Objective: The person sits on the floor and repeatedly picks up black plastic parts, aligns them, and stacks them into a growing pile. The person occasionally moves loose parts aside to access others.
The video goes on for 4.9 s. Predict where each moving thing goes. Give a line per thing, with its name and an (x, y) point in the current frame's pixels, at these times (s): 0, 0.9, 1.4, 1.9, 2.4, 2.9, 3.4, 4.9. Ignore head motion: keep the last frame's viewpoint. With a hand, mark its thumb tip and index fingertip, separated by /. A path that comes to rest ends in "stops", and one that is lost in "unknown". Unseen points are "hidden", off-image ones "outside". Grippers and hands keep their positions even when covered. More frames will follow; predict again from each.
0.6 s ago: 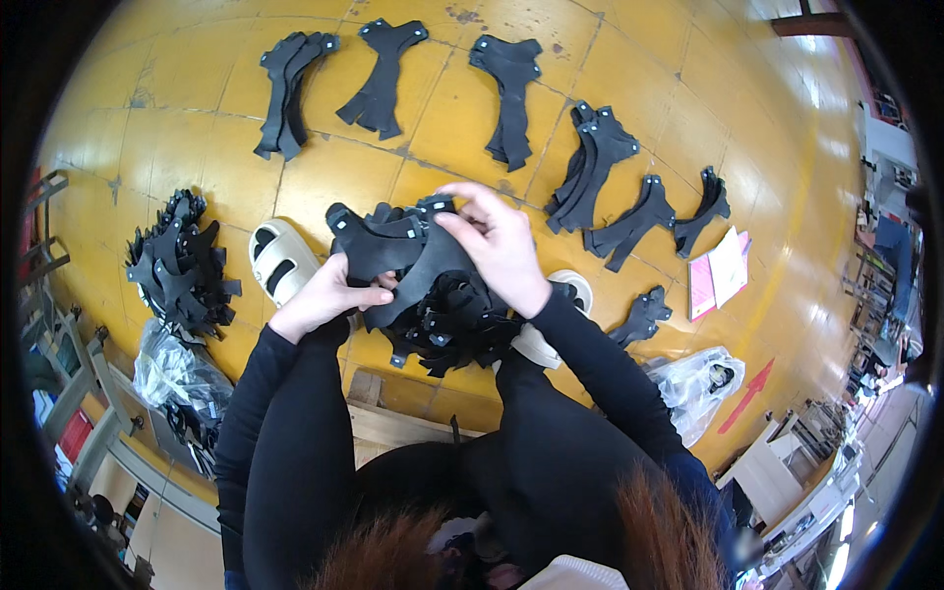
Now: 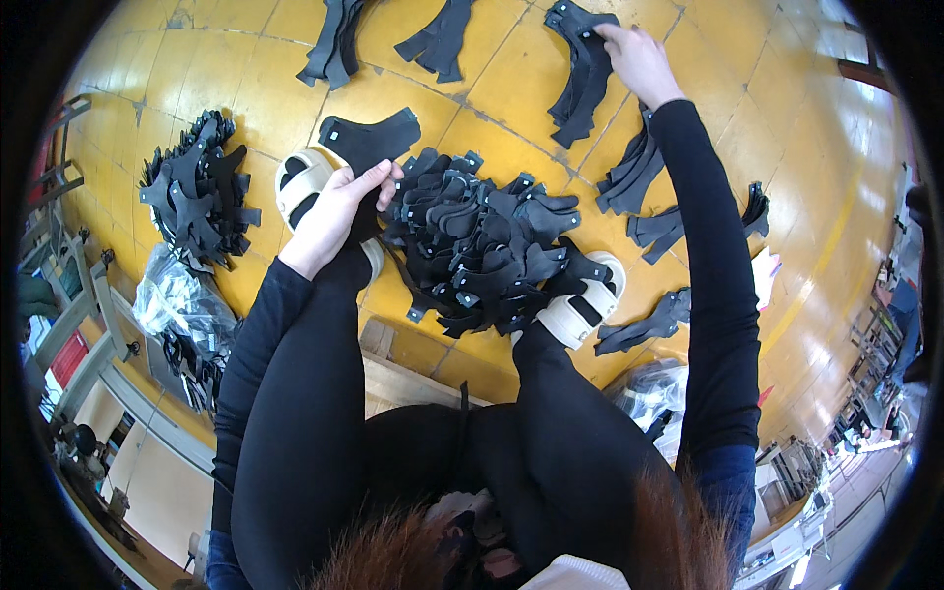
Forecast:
black Y-shaped piece: (367, 149) (361, 147) (361, 148) (366, 150) (314, 134) (317, 187) (309, 193) (309, 198)
left hand: (387, 163)/(399, 180) (385, 158)/(394, 176) (385, 158)/(393, 175) (393, 162)/(403, 177) (319, 150)/(328, 127) (311, 200)/(304, 186) (336, 186)/(334, 167) (399, 162)/(398, 159)
right hand: (609, 43)/(596, 28) (545, 198)/(544, 186) (542, 205)/(547, 196) (542, 207)/(544, 196) (543, 206)/(544, 193) (540, 200)/(539, 183) (469, 217)/(458, 201) (493, 276)/(486, 269)

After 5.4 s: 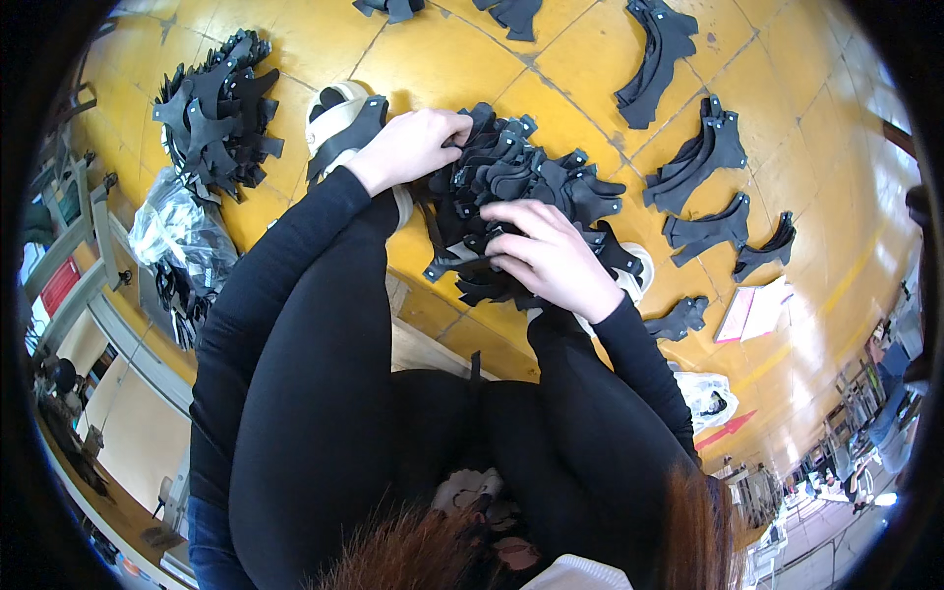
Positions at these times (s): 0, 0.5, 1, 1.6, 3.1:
black Y-shaped piece with pale backing: (494, 251) (468, 229) (352, 61) (336, 65) (350, 105)
left hand: (456, 155)/(451, 142) (445, 237)/(505, 180) (382, 64)/(402, 54) (393, 106)/(372, 68) (389, 107)/(413, 92)
right hand: (500, 263)/(498, 252) (496, 261)/(486, 245) (516, 136)/(516, 125) (517, 170)/(516, 164) (458, 145)/(452, 136)

